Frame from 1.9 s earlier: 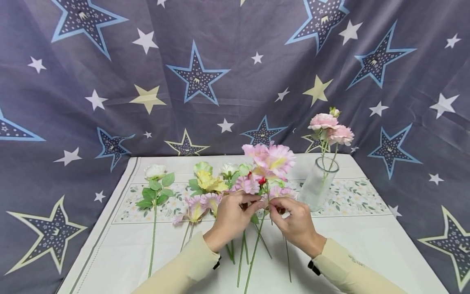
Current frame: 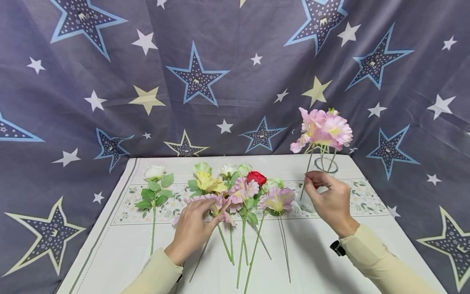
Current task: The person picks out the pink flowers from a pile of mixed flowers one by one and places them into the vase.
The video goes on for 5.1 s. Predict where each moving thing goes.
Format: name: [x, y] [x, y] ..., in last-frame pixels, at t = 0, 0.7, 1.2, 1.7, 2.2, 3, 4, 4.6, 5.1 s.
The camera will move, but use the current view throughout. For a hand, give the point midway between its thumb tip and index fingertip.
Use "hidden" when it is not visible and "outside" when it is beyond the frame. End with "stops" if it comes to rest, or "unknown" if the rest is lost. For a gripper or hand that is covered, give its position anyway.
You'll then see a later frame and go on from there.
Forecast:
pink and yellow iris flower: [323, 134] [339, 125] [361, 109] [371, 102] [366, 106] [349, 116] [334, 132] [320, 160] [322, 160]
left hand: [214, 207] [212, 207] [212, 208] [218, 211] [228, 212] [234, 211] [236, 212] [234, 211] [229, 209]
right hand: [301, 177] [312, 166] [325, 154] [332, 147] [331, 148] [323, 156] [316, 165] [318, 174] [322, 180]

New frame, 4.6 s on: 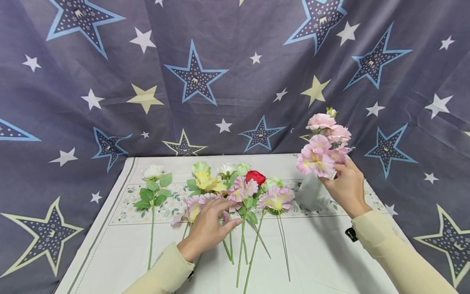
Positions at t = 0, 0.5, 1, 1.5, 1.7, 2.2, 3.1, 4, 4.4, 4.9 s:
pink and yellow iris flower: [189, 213] [189, 213] [189, 213] [189, 213] [189, 213] [189, 213] [189, 213] [190, 208] [187, 202] [188, 191]
left hand: [234, 211] [228, 209] [222, 209] [217, 210] [214, 211] [205, 213] [181, 244] [176, 238] [175, 232] [177, 223]
right hand: [317, 173] [321, 179] [304, 188] [290, 193] [287, 195] [284, 202] stops

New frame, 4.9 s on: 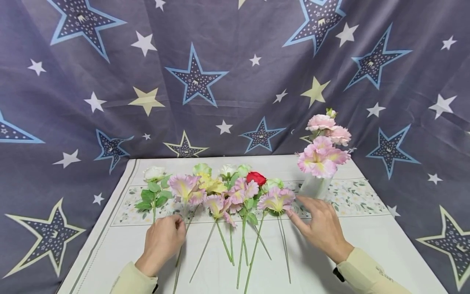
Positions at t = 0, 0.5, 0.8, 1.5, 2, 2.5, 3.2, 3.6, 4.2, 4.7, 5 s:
pink and yellow iris flower: [186, 192] [186, 179] [189, 171] [209, 166] [220, 168] [237, 169] [252, 169] [255, 170] [258, 170] [260, 167] [267, 164]
left hand: [178, 224] [182, 209] [188, 205] [212, 198] [225, 197] [238, 198] [253, 198] [256, 198] [258, 198] [257, 198] [250, 200]
right hand: [287, 203] [287, 203] [287, 203] [285, 201] [282, 200] [275, 200] [260, 205] [255, 209] [256, 209] [261, 207] [266, 204]

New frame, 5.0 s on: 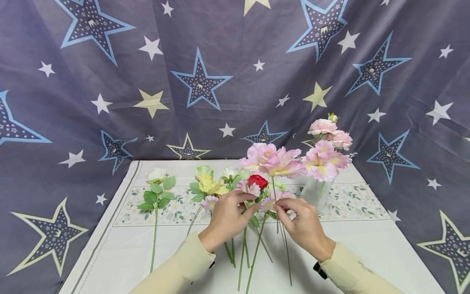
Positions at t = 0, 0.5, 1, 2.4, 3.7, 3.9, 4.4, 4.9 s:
pink and yellow iris flower: [272, 164] [287, 157] [309, 151] [370, 116] [361, 116] [357, 120] [340, 131] [342, 162]
left hand: [253, 202] [243, 205] stops
right hand: [269, 205] [281, 200] [296, 194] [342, 162] [337, 154] [334, 157] [327, 166] [323, 175]

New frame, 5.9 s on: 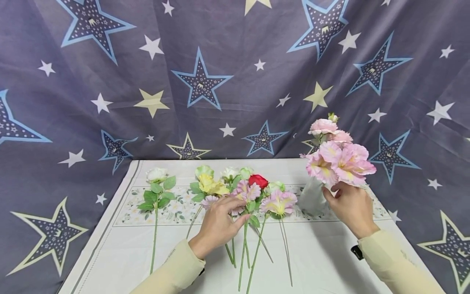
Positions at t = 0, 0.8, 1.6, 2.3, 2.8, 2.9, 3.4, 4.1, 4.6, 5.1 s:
pink and yellow iris flower: [209, 203] [209, 203] [209, 203] [209, 203] [209, 203] [209, 203] [222, 208] [220, 209] [217, 203] [218, 196]
left hand: [243, 209] [236, 208] [225, 209] [211, 222] [206, 233] [206, 235] [204, 238] [200, 238] [201, 232] [205, 226]
right hand: [321, 191] [304, 195] [295, 199] [290, 203] [290, 205] stops

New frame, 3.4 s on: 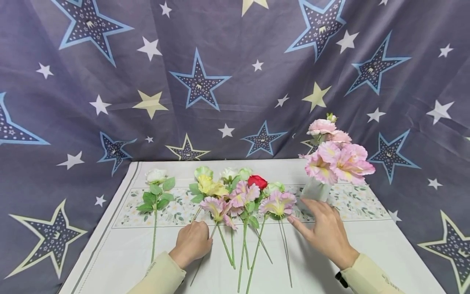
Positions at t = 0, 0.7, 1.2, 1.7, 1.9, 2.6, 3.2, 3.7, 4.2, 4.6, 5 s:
pink and yellow iris flower: [217, 210] [214, 210] [211, 204] [211, 197] [214, 194] [223, 186] [234, 181] [247, 181] [252, 183] [255, 181] [259, 180]
left hand: [203, 239] [199, 239] [199, 233] [204, 227] [205, 224] [218, 215] [232, 208] [241, 206] [246, 208] [251, 208] [256, 207]
right hand: [289, 207] [289, 207] [289, 207] [289, 208] [289, 209] [287, 210] [283, 209] [280, 208] [277, 208] [274, 208] [268, 209]

